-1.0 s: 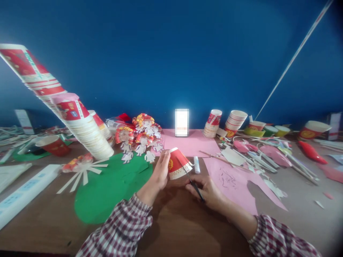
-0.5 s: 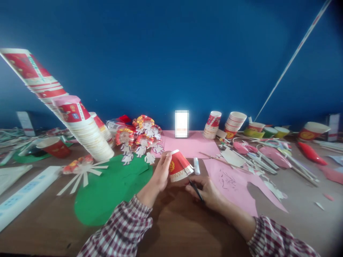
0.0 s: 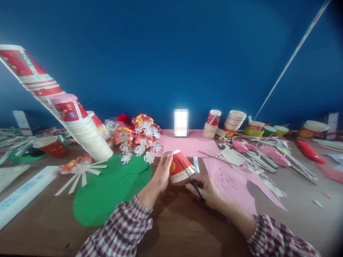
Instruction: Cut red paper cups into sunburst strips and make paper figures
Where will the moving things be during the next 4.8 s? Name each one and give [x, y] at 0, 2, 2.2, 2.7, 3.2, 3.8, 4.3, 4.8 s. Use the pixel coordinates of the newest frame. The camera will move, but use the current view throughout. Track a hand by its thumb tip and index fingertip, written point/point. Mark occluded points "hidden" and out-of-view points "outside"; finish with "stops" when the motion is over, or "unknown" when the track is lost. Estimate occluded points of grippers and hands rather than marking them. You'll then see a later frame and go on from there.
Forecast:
red paper cup with cut strips: [181, 167] hidden [167, 157] [164, 156] [168, 158] [172, 160] [172, 161] hidden
right hand: [185, 186]/[184, 187] [183, 188]/[183, 187] [184, 189]/[183, 188] [184, 195]/[182, 191] [184, 196]/[182, 191] [183, 195]/[182, 190] stops

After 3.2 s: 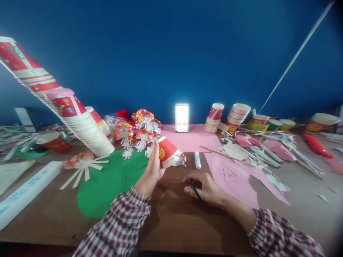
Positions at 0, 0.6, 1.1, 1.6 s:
left hand: [157, 141]/[165, 140] [162, 144]/[169, 143] [164, 144]/[169, 144] unknown

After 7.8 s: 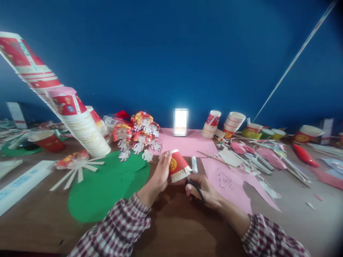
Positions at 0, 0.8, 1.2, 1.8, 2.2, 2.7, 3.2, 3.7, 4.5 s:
red paper cup with cut strips: [178, 166] [178, 167] [178, 166] [179, 168] [181, 168] [181, 168] [169, 158] [165, 155] [164, 155]
black-handled scissors: [191, 183] [191, 182] [190, 182] [191, 183] [192, 183] [193, 183] [189, 184] [187, 185] [187, 189]
left hand: [171, 152]/[173, 155] [171, 152]/[172, 151] [171, 151]/[173, 152] [171, 152]/[172, 153] [173, 154]/[174, 157] [173, 154]/[174, 156] [160, 146]/[163, 146] [154, 143]/[161, 144] [152, 142]/[157, 143]
right hand: [185, 187]/[182, 187] [183, 186]/[184, 189] [182, 185]/[184, 190] [182, 185]/[184, 188] [182, 185]/[187, 189] [182, 184]/[185, 187] [181, 189]/[182, 188] [182, 191]/[182, 190] [181, 196]/[179, 190]

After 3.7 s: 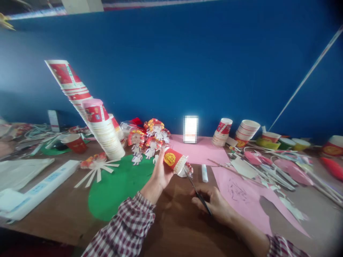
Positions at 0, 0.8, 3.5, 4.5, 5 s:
red paper cup with cut strips: [175, 161] [175, 161] [183, 168] stops
left hand: [166, 149]/[172, 150] [164, 148]/[167, 149] [175, 155]/[179, 156] [174, 155]/[180, 157] [173, 155]/[176, 153]

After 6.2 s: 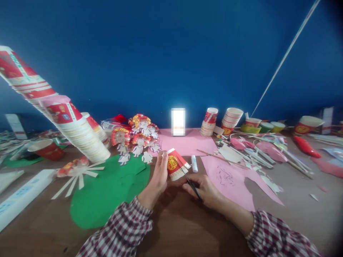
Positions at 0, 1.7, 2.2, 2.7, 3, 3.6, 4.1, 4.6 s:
red paper cup with cut strips: [176, 164] [177, 165] [162, 157] [163, 155] [167, 156] [171, 159] stops
left hand: [168, 152]/[169, 154] [167, 152]/[168, 153] [151, 145]/[158, 146] [155, 146]/[158, 146] [160, 148]/[162, 149] [166, 150]/[167, 152] stops
right hand: [182, 187]/[183, 190] [181, 187]/[183, 189] [182, 190]/[182, 191] [181, 194]/[181, 191] stops

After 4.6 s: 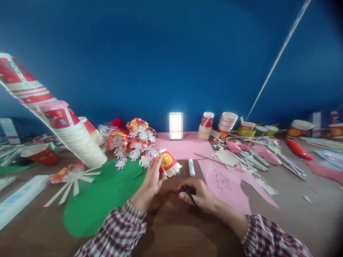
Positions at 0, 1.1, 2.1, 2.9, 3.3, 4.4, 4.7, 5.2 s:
red paper cup with cut strips: [168, 163] hidden [169, 164] [173, 167] [173, 167] [177, 171] [177, 172] [174, 168]
right hand: [177, 197]/[178, 194] [178, 196]/[180, 194] [179, 193]/[182, 196] [178, 193]/[180, 193] [179, 190]/[182, 194] [179, 190]/[184, 193] [179, 189]/[184, 192] [178, 192]/[182, 194]

